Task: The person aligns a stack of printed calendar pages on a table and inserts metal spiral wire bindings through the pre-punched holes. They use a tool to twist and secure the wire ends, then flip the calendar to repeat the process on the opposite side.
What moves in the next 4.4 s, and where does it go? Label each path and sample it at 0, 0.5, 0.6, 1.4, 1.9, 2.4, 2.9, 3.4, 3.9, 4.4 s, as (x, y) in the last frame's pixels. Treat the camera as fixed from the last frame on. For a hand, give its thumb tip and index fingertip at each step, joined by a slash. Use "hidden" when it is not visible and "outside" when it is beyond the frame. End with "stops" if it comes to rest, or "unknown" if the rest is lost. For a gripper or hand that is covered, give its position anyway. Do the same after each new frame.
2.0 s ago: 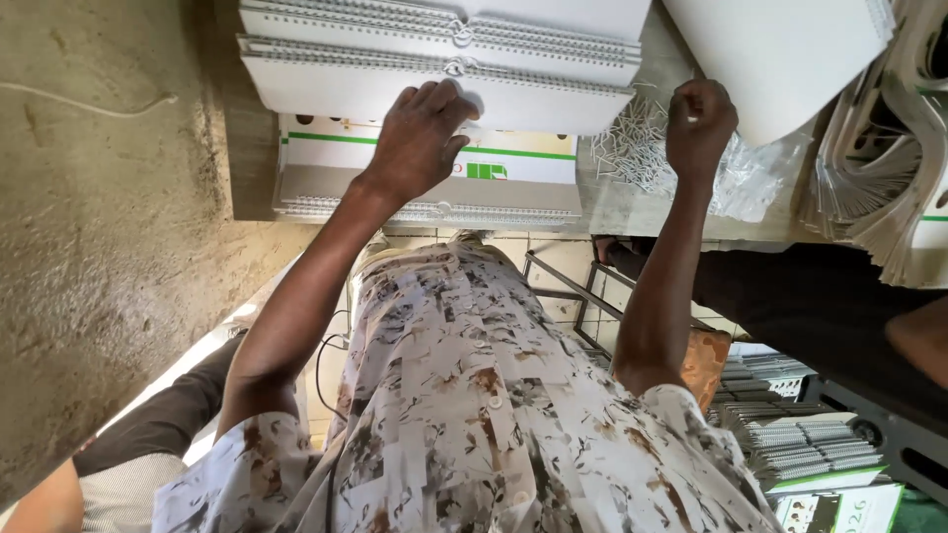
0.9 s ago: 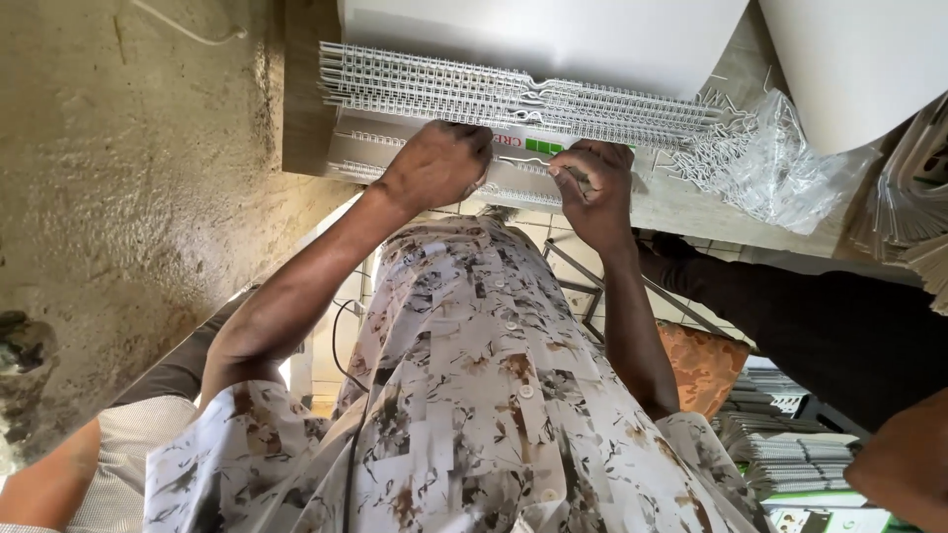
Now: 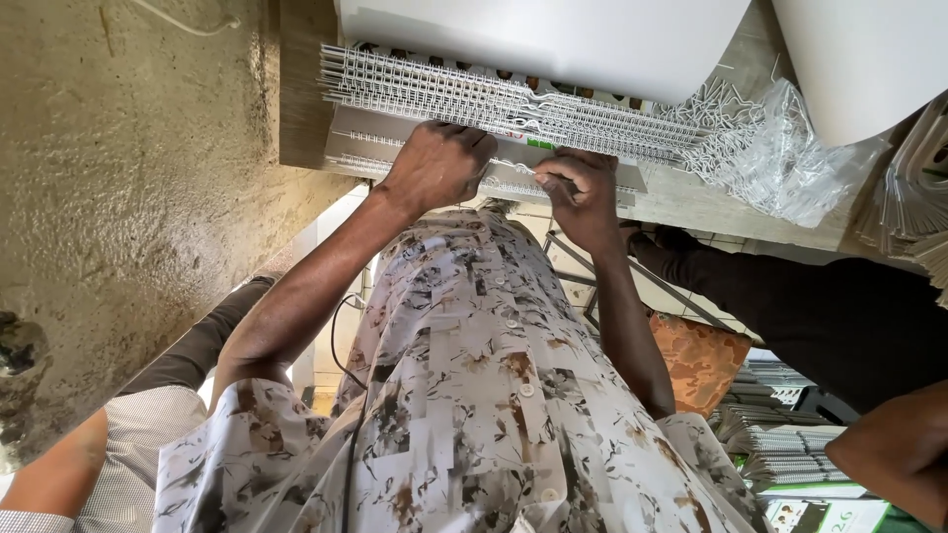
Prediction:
bunch of spiral-bound calendars: (518, 89) (513, 98) (513, 98) (516, 83) (517, 81) (515, 85) (523, 20) (521, 20) (517, 64) (516, 81)
spiral-bound wall calendar: (504, 152) (497, 154) (495, 155) (481, 147) (481, 146) (482, 149) (513, 69) (508, 70) hidden hidden
white wire hanger hook: (515, 166) (500, 164) (496, 161) (525, 157) (530, 157) (534, 159) hidden hidden hidden hidden
white wire hanger hook: hidden hidden hidden hidden hidden hidden (739, 74) (638, 121) (525, 172) (522, 165)
left hand: (473, 161)/(468, 164) (459, 156)/(464, 163) (461, 152)/(464, 162) (512, 151)/(508, 166) (497, 142)/(501, 159) (517, 155)/(522, 161) (530, 87)/(548, 86) (522, 166)/(522, 132) (460, 185)/(456, 183) (444, 172)/(449, 171)
right hand: (538, 173)/(533, 172) (515, 175)/(510, 173) (507, 173)/(502, 171) (527, 157)/(535, 156) (530, 158)/(539, 149) (535, 162)/(542, 154) (753, 68)/(751, 47) (700, 153)/(685, 153) (552, 175)/(550, 174) (550, 169)/(552, 168)

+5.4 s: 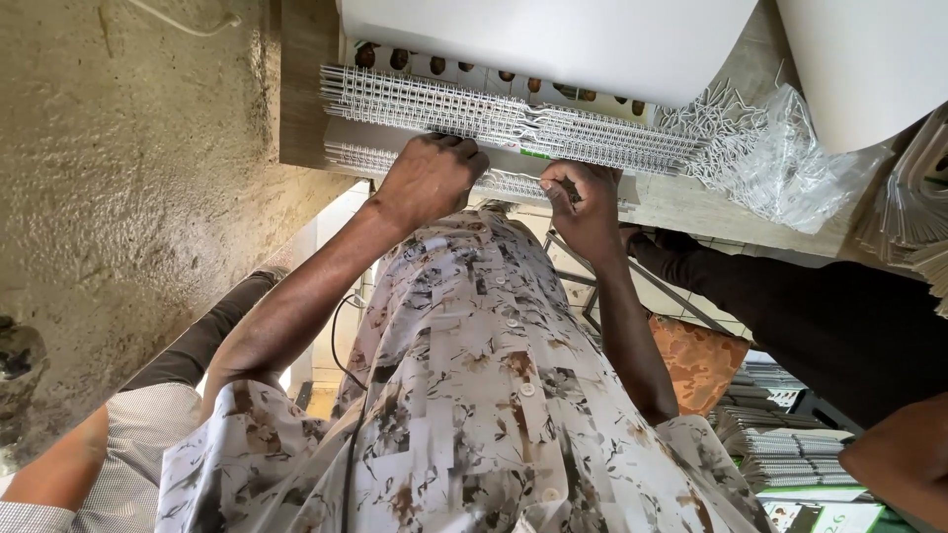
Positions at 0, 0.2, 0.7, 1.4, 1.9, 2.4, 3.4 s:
bunch of spiral-bound calendars: (515, 107) (515, 107) (527, 88) (523, 92) (521, 99) (520, 93) (524, 71)
spiral-bound wall calendar: (496, 163) (496, 164) (500, 155) (499, 157) (499, 157) (493, 155) (485, 141)
white wire hanger hook: (515, 176) (512, 177) (529, 161) (512, 163) (502, 168) (499, 170) (521, 155)
left hand: (458, 167)/(467, 172) (460, 166)/(468, 173) (459, 144)/(483, 143) (471, 147)/(472, 161) (470, 155)/(470, 165) (475, 152)/(476, 162) (497, 154)/(502, 160)
right hand: (541, 184)/(538, 182) (534, 185)/(531, 184) (551, 176)/(548, 177) (531, 171)/(528, 171) (521, 178)/(521, 178) (503, 182)/(504, 175) (524, 161)/(529, 162)

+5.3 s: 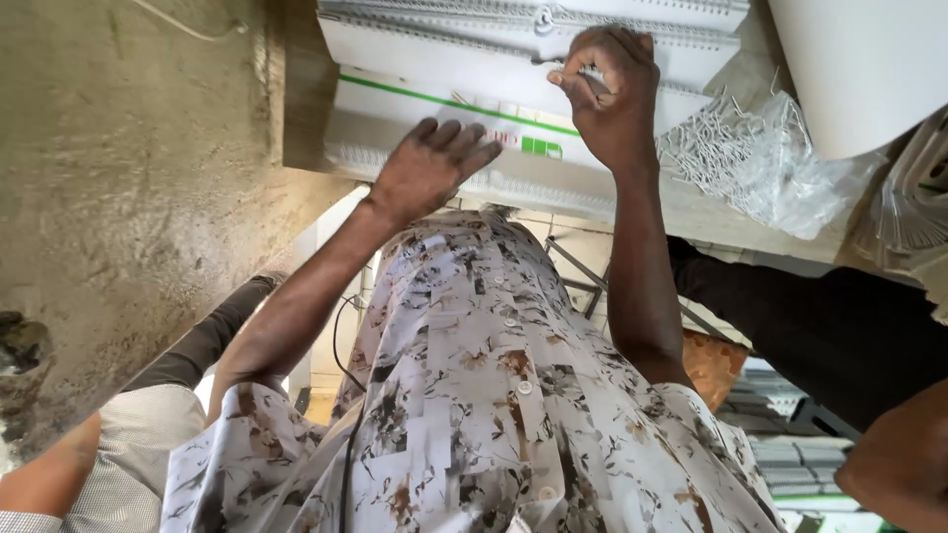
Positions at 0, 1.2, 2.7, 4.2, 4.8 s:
bunch of spiral-bound calendars: (533, 22) outside outside outside (595, 29)
spiral-bound wall calendar: (481, 145) (481, 145) (481, 145) (481, 145) (494, 108)
left hand: (456, 136)/(460, 120) outside outside (496, 69)/outside (457, 198)/(466, 174)

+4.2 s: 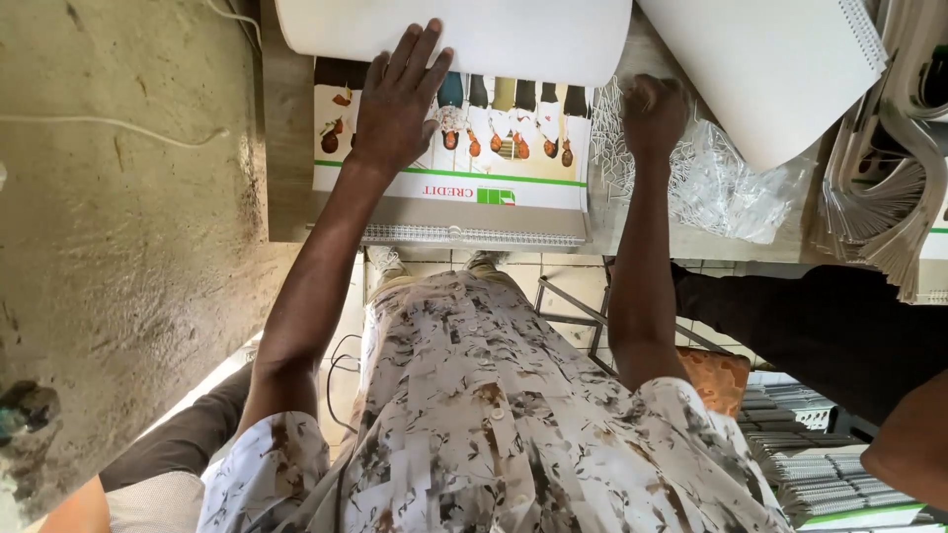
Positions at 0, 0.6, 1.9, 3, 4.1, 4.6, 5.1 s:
bunch of spiral-bound calendars: (452, 33) (502, 68) stops
white wire hanger hook: hidden (632, 134) (472, 198) (454, 214) (464, 209) stops
left hand: (440, 124)/(450, 51) (421, 237)/(427, 216) (421, 193)/(426, 187) (421, 207)/(417, 217) (446, 202)/(446, 213) (455, 196)/(457, 207) (458, 206)/(449, 203)
right hand: (635, 93)/(631, 86) (632, 129)/(627, 124) (494, 204)/(492, 203) (476, 214)/(473, 216) (464, 204)/(468, 205) (470, 202)/(472, 202) (473, 203)/(476, 203)

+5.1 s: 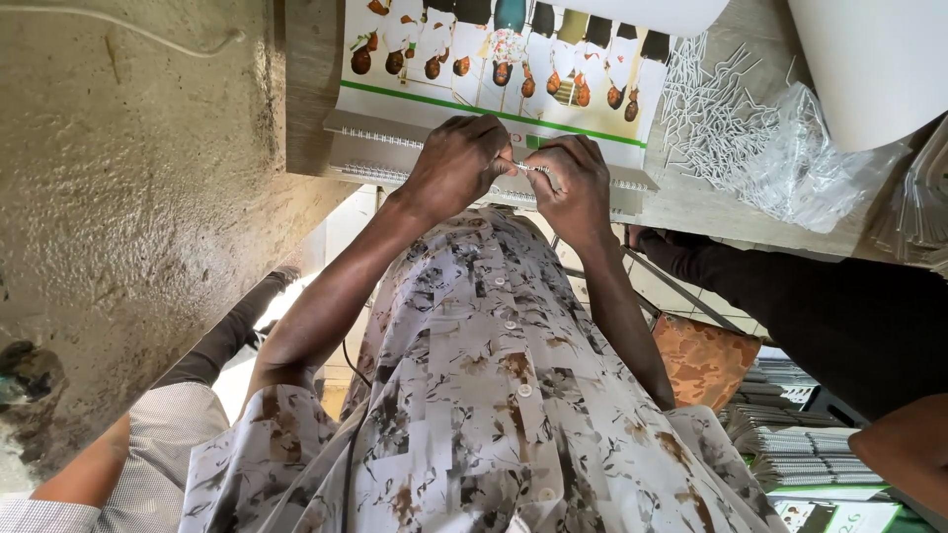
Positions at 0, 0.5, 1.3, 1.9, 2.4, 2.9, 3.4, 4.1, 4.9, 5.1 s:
spiral-bound wall calendar: (496, 92) (505, 58) (517, 55) (509, 77) (503, 85) (500, 84) (499, 79) (497, 83) (496, 78) (501, 75)
spiral-bound wall calendar: hidden (491, 148) (491, 148) (502, 166) (496, 169) (491, 172) (492, 164) stops
white wire hanger hook: hidden hidden (640, 191) (541, 156) (508, 181) (495, 179) (493, 175) (520, 172) (521, 171) (528, 171)
left hand: (507, 167)/(499, 163) (544, 185)/(530, 159) (487, 192)/(502, 140) (476, 164)/(478, 165) (483, 170)/(469, 176) (470, 165)/(464, 175) (479, 163)/(482, 169) (504, 160)/(503, 167) (504, 166)/(506, 174) (524, 167)/(516, 171)
right hand: (524, 165)/(529, 166) (603, 113)/(606, 108) (658, 195)/(651, 192) (565, 172)/(556, 168) (534, 190)/(526, 189) (513, 187)/(506, 187) (512, 184)/(515, 178) (520, 172)/(525, 170) (521, 167)/(525, 172) (529, 164)/(529, 166)

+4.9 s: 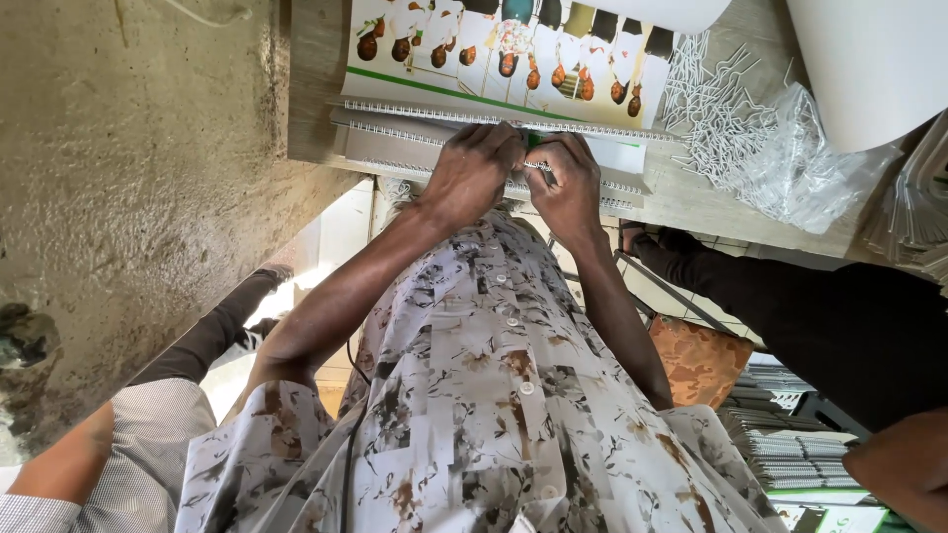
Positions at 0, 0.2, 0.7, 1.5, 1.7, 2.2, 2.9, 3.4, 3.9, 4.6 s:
spiral-bound wall calendar: (492, 152) (495, 150) (513, 55) (525, 1) (527, 39) (530, 17) (531, 34) (514, 80) stops
spiral-bound wall calendar: hidden hidden (518, 141) (518, 141) (518, 141) (518, 141) (518, 141) (516, 191) (511, 175) (502, 170)
white wire hanger hook: hidden hidden hidden hidden hidden hidden (680, 152) (599, 163) (529, 173) (502, 161)
left hand: (509, 159)/(511, 166) (529, 159)/(521, 163) (527, 153)/(545, 103) (554, 117)/(588, 35) (545, 130)/(569, 67) (511, 104)/(547, 44) (512, 129)/(537, 83) (483, 189)/(511, 165) (497, 170)/(483, 174) (464, 167)/(466, 173)
right hand: (526, 160)/(530, 165) (533, 158)/(534, 160) (683, 135)/(682, 131) (676, 121)/(669, 134) (691, 117)/(697, 113) (717, 108)/(711, 98) (675, 137)/(671, 138) (552, 166)/(553, 169) (545, 185)/(545, 179) (511, 185)/(520, 174)

